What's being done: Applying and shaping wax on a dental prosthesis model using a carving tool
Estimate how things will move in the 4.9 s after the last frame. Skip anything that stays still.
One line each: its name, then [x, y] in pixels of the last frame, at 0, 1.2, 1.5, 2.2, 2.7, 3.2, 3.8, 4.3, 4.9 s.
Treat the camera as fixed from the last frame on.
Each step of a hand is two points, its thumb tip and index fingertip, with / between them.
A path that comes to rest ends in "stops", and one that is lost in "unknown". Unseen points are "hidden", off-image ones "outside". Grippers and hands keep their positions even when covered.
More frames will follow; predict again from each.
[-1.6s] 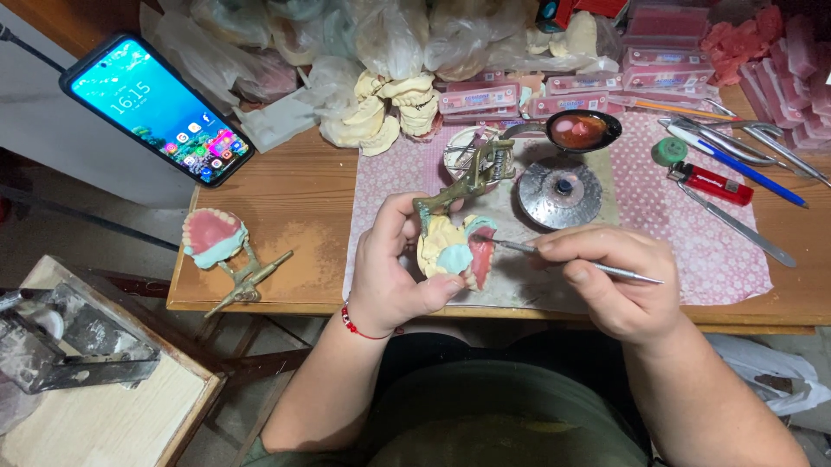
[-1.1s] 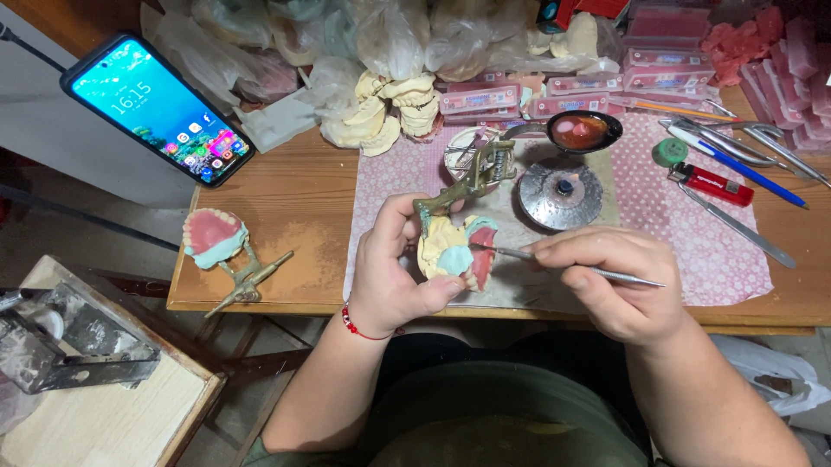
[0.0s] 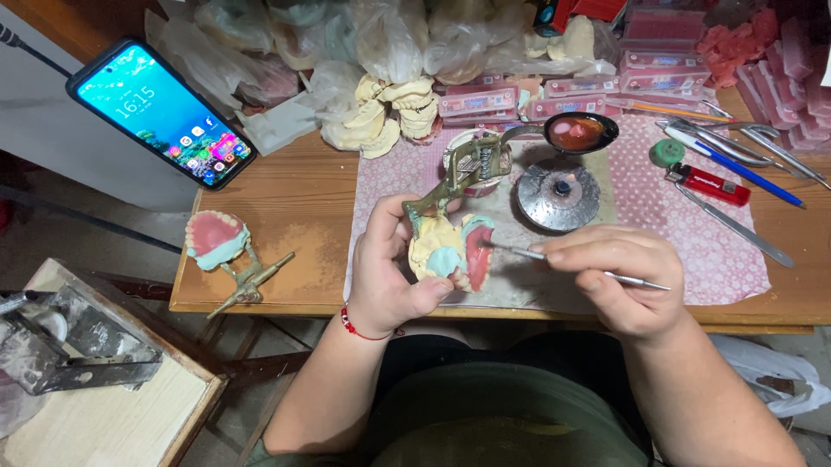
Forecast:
lower denture model on brass articulator: [445, 237] [437, 230] [439, 224] [435, 217] [438, 219] [439, 220] [429, 223] [430, 223] [436, 226]
metal wax carving tool: [575, 266] [650, 233] [647, 204] [652, 206] [653, 207] [653, 207] [650, 209] [652, 211] [565, 287]
left hand: [452, 281]/[427, 204] [439, 269]/[417, 207] [425, 267]/[417, 198] [408, 260]/[421, 191] [411, 264]/[418, 195] [416, 275]/[416, 194] [403, 276]/[418, 194] [411, 282]/[408, 196] [422, 289]/[411, 199]
right hand: [581, 277]/[554, 264] [653, 231]/[622, 216] [648, 193]/[636, 194] [658, 194]/[643, 195] [656, 196]/[643, 196] [656, 196]/[644, 196] [653, 200]/[642, 197] [654, 202]/[641, 199] [575, 305]/[548, 283]

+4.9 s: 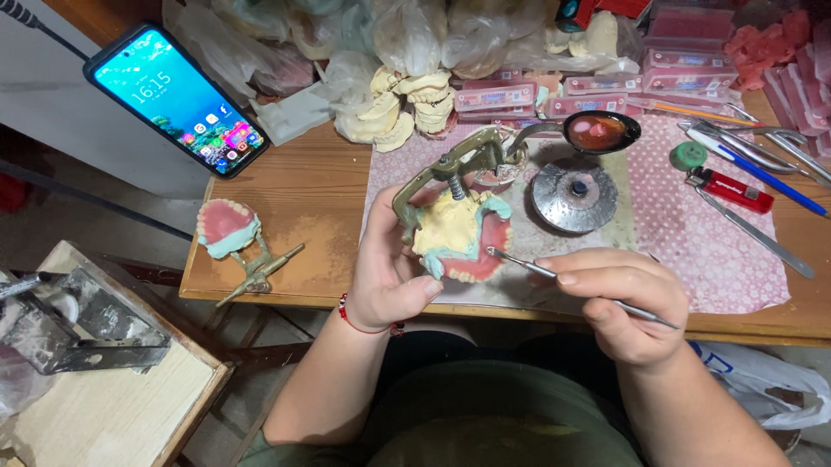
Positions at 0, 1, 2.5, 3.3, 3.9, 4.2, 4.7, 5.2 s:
lower denture model on brass articulator: [452, 221] [448, 222] [443, 217] [442, 215] [422, 195] [411, 193] [436, 226] [452, 251]
metal wax carving tool: [582, 288] [573, 296] [556, 312] [661, 259] [670, 210] [673, 212] [678, 221] [632, 241]
left hand: [435, 284]/[426, 192] [443, 292]/[420, 178] [440, 290]/[425, 192] [413, 269]/[412, 173] [446, 265]/[372, 142] [453, 251]/[367, 137] [432, 286]/[439, 193] [451, 303]/[447, 218]
right hand: [591, 307]/[563, 283] [570, 317]/[554, 297] [553, 336]/[539, 313] [653, 267]/[649, 239] [657, 203]/[652, 191] [660, 203]/[656, 193] [688, 205]/[661, 207] [613, 279]/[613, 254]

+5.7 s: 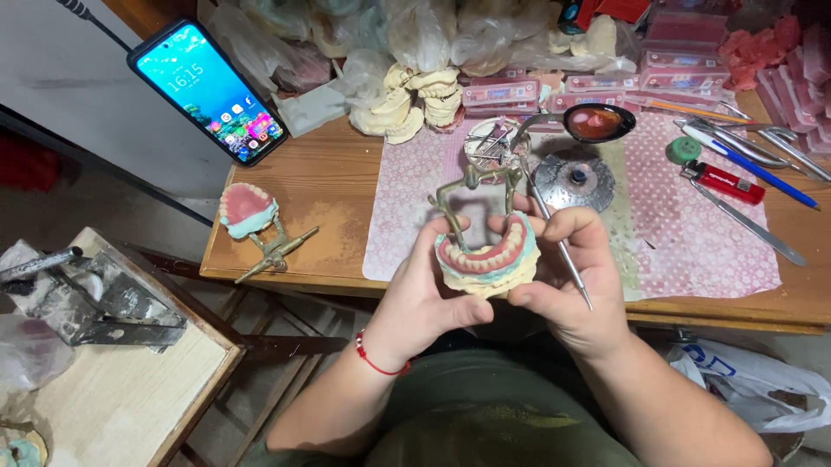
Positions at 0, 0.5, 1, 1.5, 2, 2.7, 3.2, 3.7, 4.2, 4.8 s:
lower denture model on brass articulator: [484, 246] [481, 258] [483, 258] [470, 250] [492, 229] [499, 244] [500, 257] [500, 260] [505, 262] [497, 250]
metal wax carving tool: [556, 233] [546, 246] [544, 250] [697, 163] [689, 145] [624, 223] [621, 244] [635, 255] [635, 264] [699, 138]
left hand: [489, 313]/[467, 226] [498, 300]/[466, 232] [502, 290]/[490, 244] [496, 291]/[471, 234] [515, 268]/[496, 211] [521, 284]/[507, 222] [519, 303]/[507, 233] [520, 300]/[512, 237] [523, 301]/[517, 240] [517, 296]/[504, 234]
right hand: [515, 297]/[552, 241] [517, 286]/[539, 246] [514, 296]/[536, 252] [690, 148]/[668, 140] [698, 128]/[679, 134] [662, 217]/[632, 217] [646, 239]/[621, 238] [635, 257]/[605, 252] [630, 269]/[599, 263] [727, 114]/[693, 127]

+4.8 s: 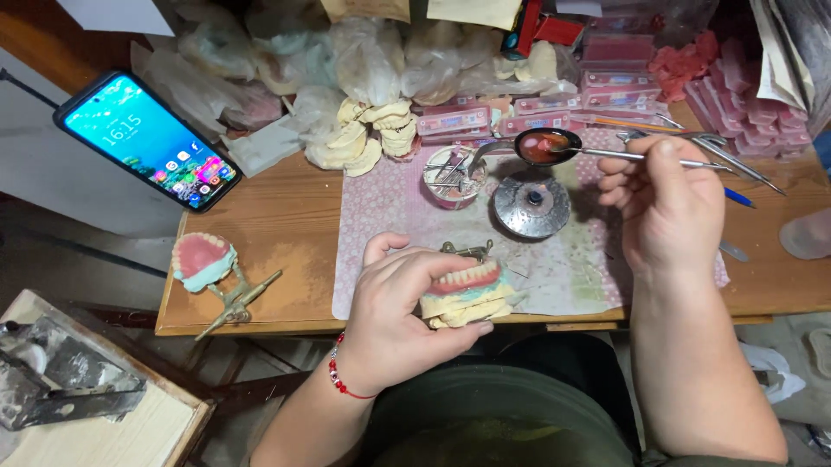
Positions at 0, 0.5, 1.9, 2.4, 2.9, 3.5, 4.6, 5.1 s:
lower denture model on brass articulator: [466, 287] [466, 284] [462, 300] [460, 300] [458, 295] [455, 273] [460, 318] [469, 319]
metal wax carving tool: [641, 158] [640, 160] [556, 270] [564, 258] [595, 231] [535, 269] [502, 262] [578, 267]
left hand: [491, 331]/[471, 271] [490, 330]/[462, 265] [474, 346]/[451, 281] [468, 346]/[447, 282] [472, 339]/[443, 277] [463, 326]/[443, 300] [419, 333]/[458, 219] [420, 334]/[459, 249]
right hand: [663, 136]/[635, 148] [656, 144]/[634, 154] [586, 254]/[561, 261] [591, 237]/[570, 245] [634, 232]/[594, 225] [462, 338]/[511, 295] [497, 357]/[514, 306] [545, 339]/[572, 279]

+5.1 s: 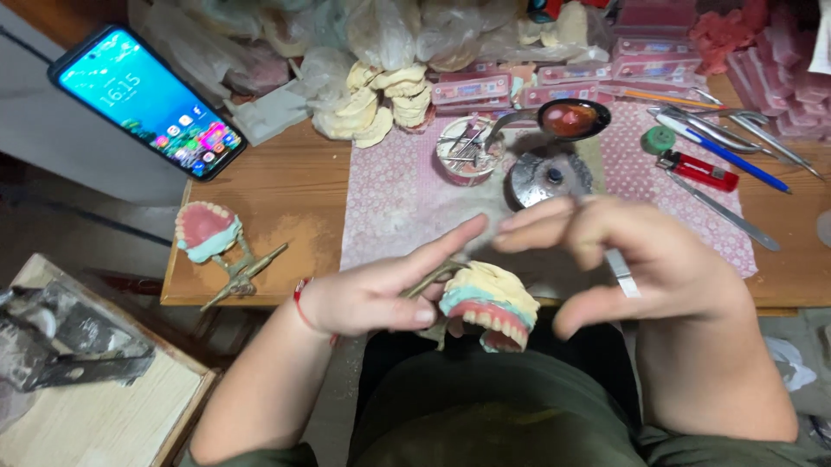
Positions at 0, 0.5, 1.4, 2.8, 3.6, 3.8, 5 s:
lower denture model on brass articulator: [486, 304] [466, 245] [498, 230] [498, 219] stops
metal wax carving tool: [610, 253] [661, 195] [650, 190] [647, 198] [647, 199] [647, 198] [630, 242]
left hand: [433, 318]/[477, 228] [439, 281]/[450, 215] [478, 234]/[499, 192] [485, 221]/[484, 172] [481, 225]/[484, 174] stops
right hand: [568, 329]/[603, 266] [678, 212]/[677, 156] [668, 175]/[630, 179] [648, 188]/[631, 186] [644, 189]/[629, 185] [644, 189]/[631, 185] [636, 246]/[603, 234]

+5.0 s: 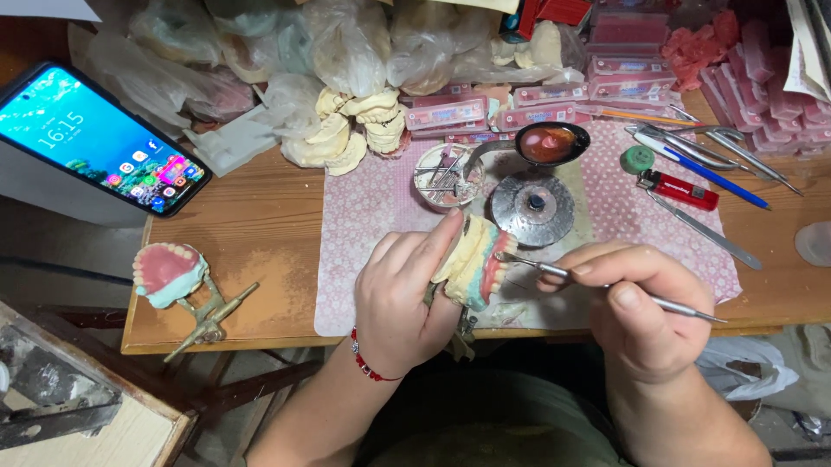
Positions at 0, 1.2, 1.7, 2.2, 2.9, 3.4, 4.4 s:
metal wax carving tool: [610, 288] [600, 303] [607, 292] [611, 274] [616, 266] [603, 293] [589, 309]
right hand: [616, 294]/[582, 276] [605, 305]/[570, 293] [610, 297]/[575, 283] [613, 274]/[583, 261] [615, 261]/[585, 251] [605, 293]/[572, 279] [592, 316]/[559, 300]

